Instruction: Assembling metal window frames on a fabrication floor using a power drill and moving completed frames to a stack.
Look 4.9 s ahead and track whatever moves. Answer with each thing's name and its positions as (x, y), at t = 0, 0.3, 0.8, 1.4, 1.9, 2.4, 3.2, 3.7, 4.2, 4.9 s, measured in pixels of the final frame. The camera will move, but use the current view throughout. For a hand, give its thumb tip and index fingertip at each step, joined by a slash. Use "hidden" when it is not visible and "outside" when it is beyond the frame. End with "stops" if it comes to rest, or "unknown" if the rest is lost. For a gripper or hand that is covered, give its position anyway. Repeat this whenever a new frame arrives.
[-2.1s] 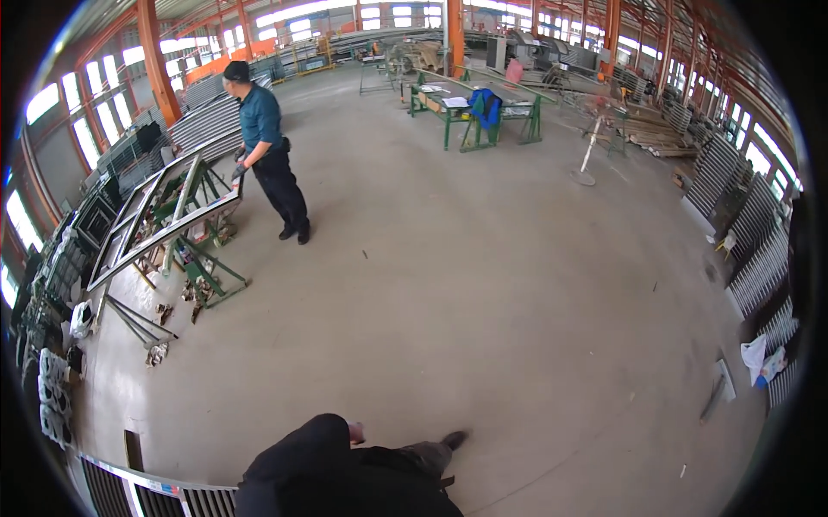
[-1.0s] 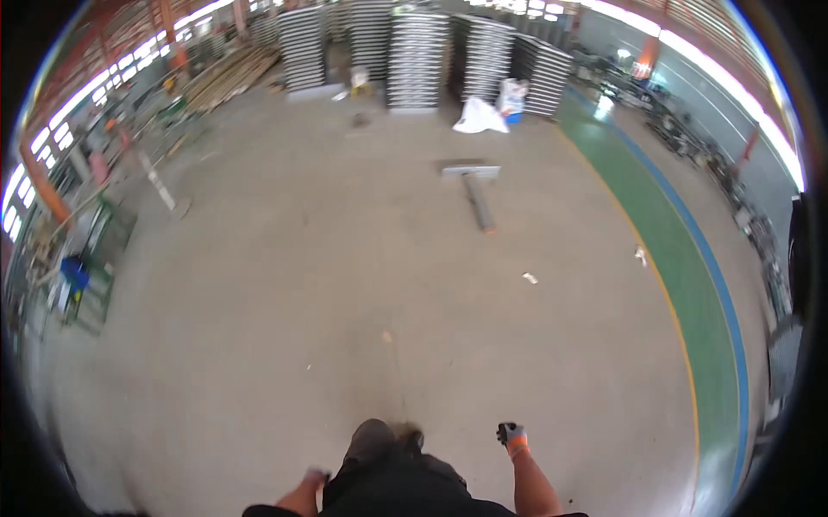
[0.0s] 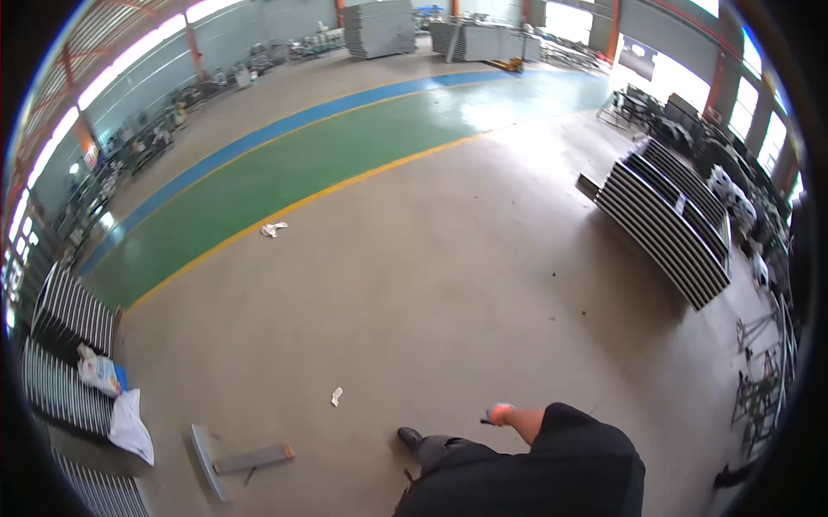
left hand: outside (348, 431)/(348, 432) (262, 354)/(264, 357) (226, 282)/(228, 290) (176, 299)/(179, 303) (163, 279)/(165, 282) (125, 249)/(126, 254) (132, 264)/(133, 266) (106, 268)/(108, 272) (100, 269)/(101, 273)
right hand: (479, 424)/(491, 421) (379, 352)/(389, 355) (352, 381)/(361, 391) (275, 238)/(282, 244) (232, 238)/(239, 240) (216, 211)/(217, 212) (172, 219)/(175, 219) (139, 212)/(140, 213) (128, 230)/(130, 230) (97, 237)/(98, 239)

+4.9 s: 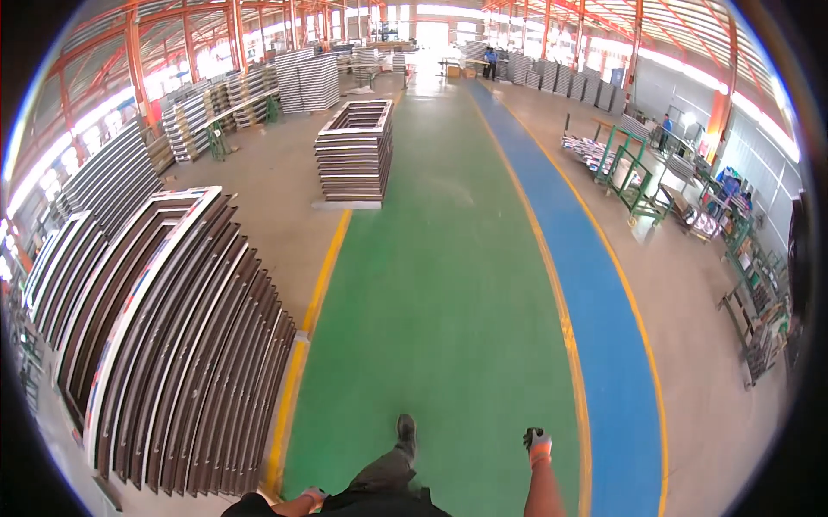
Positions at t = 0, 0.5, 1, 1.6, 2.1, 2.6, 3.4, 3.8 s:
left hand: (331, 497)/(324, 492) (394, 314)/(390, 320) (413, 289)/(409, 297) (420, 188)/(418, 194) (422, 180)/(420, 184) (420, 158)/(416, 162) (425, 134)/(422, 137) (421, 116)/(420, 117)
right hand: (530, 431)/(527, 431) (524, 403)/(518, 414) (531, 284)/(529, 288) (501, 214)/(501, 219) (494, 173)/(495, 177) (479, 161)/(480, 163) (467, 111)/(467, 114) (464, 121)/(466, 123)

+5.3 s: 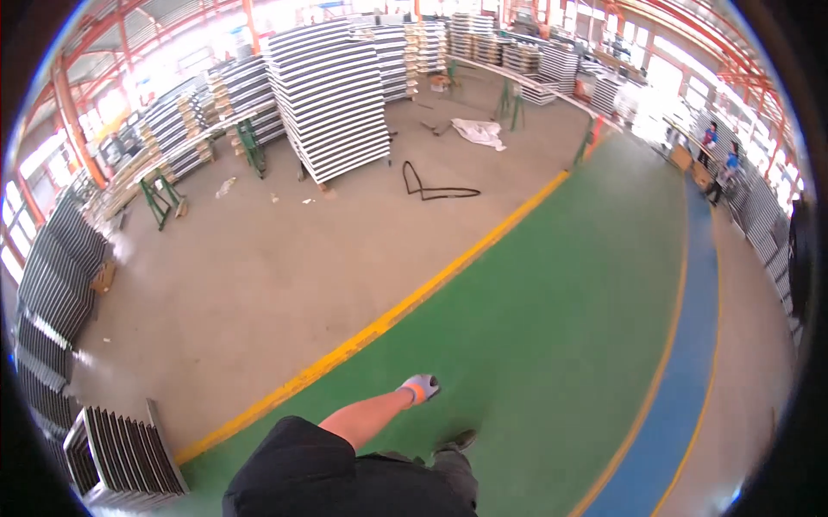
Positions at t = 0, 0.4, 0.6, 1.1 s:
left hand: (435, 388)/(428, 388) (414, 396)/(403, 401) (435, 370)/(427, 377) (521, 234)/(516, 240)
right hand: (503, 506)/(497, 504) (592, 392)/(592, 396) (598, 326)/(601, 331) (613, 284)/(616, 288)

